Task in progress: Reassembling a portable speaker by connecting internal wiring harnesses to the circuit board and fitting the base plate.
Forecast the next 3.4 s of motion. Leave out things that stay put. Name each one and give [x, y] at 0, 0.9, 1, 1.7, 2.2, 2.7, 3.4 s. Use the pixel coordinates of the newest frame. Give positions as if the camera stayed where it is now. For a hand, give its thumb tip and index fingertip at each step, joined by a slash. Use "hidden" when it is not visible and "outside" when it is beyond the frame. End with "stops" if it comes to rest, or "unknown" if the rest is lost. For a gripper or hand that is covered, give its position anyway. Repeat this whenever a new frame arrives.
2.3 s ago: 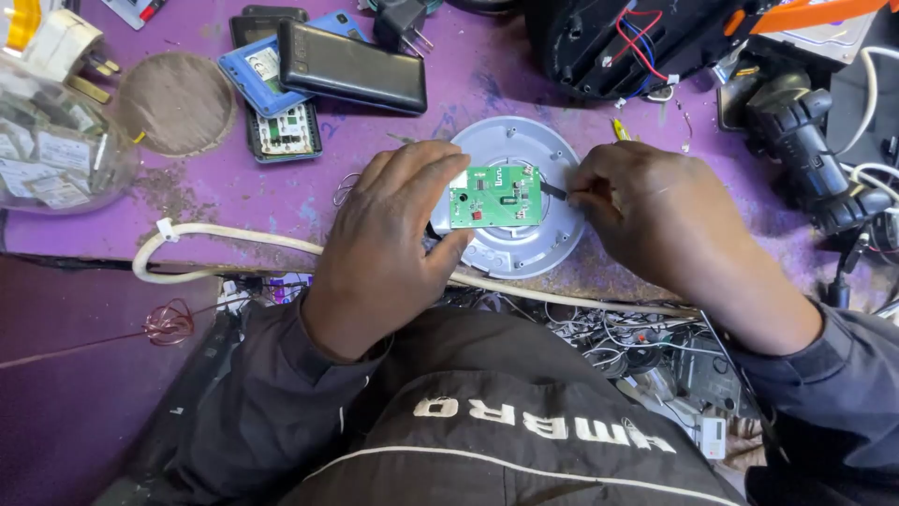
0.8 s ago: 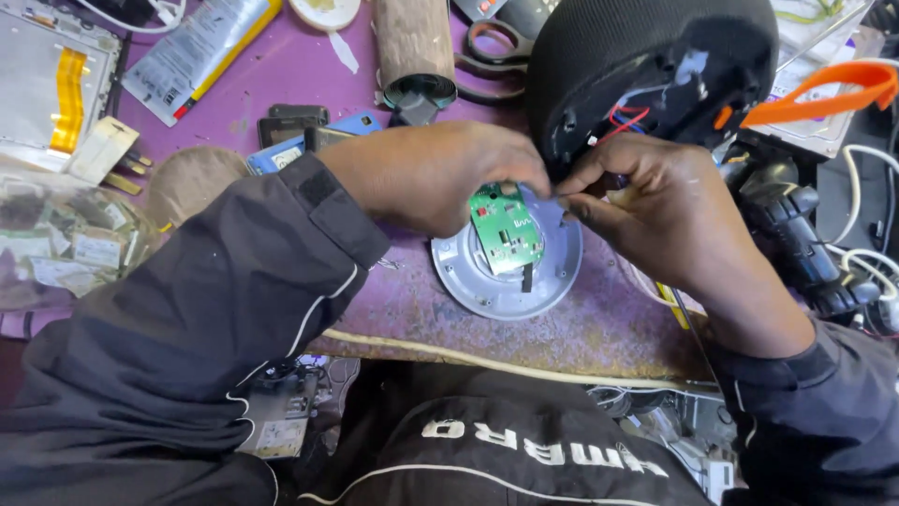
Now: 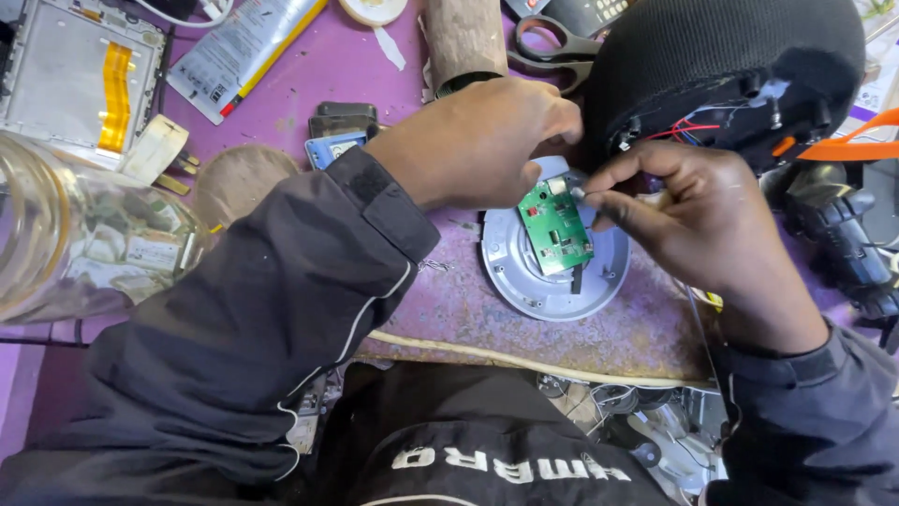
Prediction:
long screwdriver with taped handle: [695, 312] [697, 301] [692, 303] [684, 311] stops
left hand: [531, 174]/[554, 149] [513, 181]/[554, 165] [511, 180]/[547, 166] [509, 195]/[545, 180] [509, 188]/[550, 180] [514, 190]/[560, 176] [549, 205]/[564, 186]
right hand: [589, 201]/[591, 194] [600, 214]/[599, 207] [594, 217]/[590, 212] [583, 220]/[575, 216] [576, 230]/[574, 225] [576, 229]/[576, 228] [578, 223]/[579, 216]

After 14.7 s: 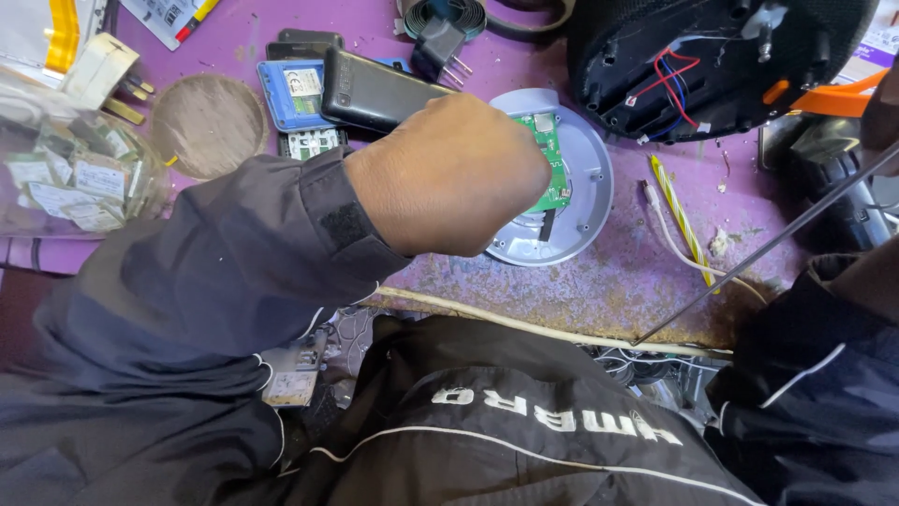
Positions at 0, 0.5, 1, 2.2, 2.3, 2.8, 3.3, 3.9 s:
long screwdriver with taped handle: hidden hidden [812, 188] [724, 185] [722, 187] [713, 184] [707, 188] [700, 187]
left hand: [464, 189]/[474, 209] [460, 201]/[477, 219] [478, 133]/[486, 144] [486, 139]/[506, 152] [486, 137]/[505, 155] [483, 155]/[502, 167] [480, 141]/[488, 170] [476, 150]/[472, 160]

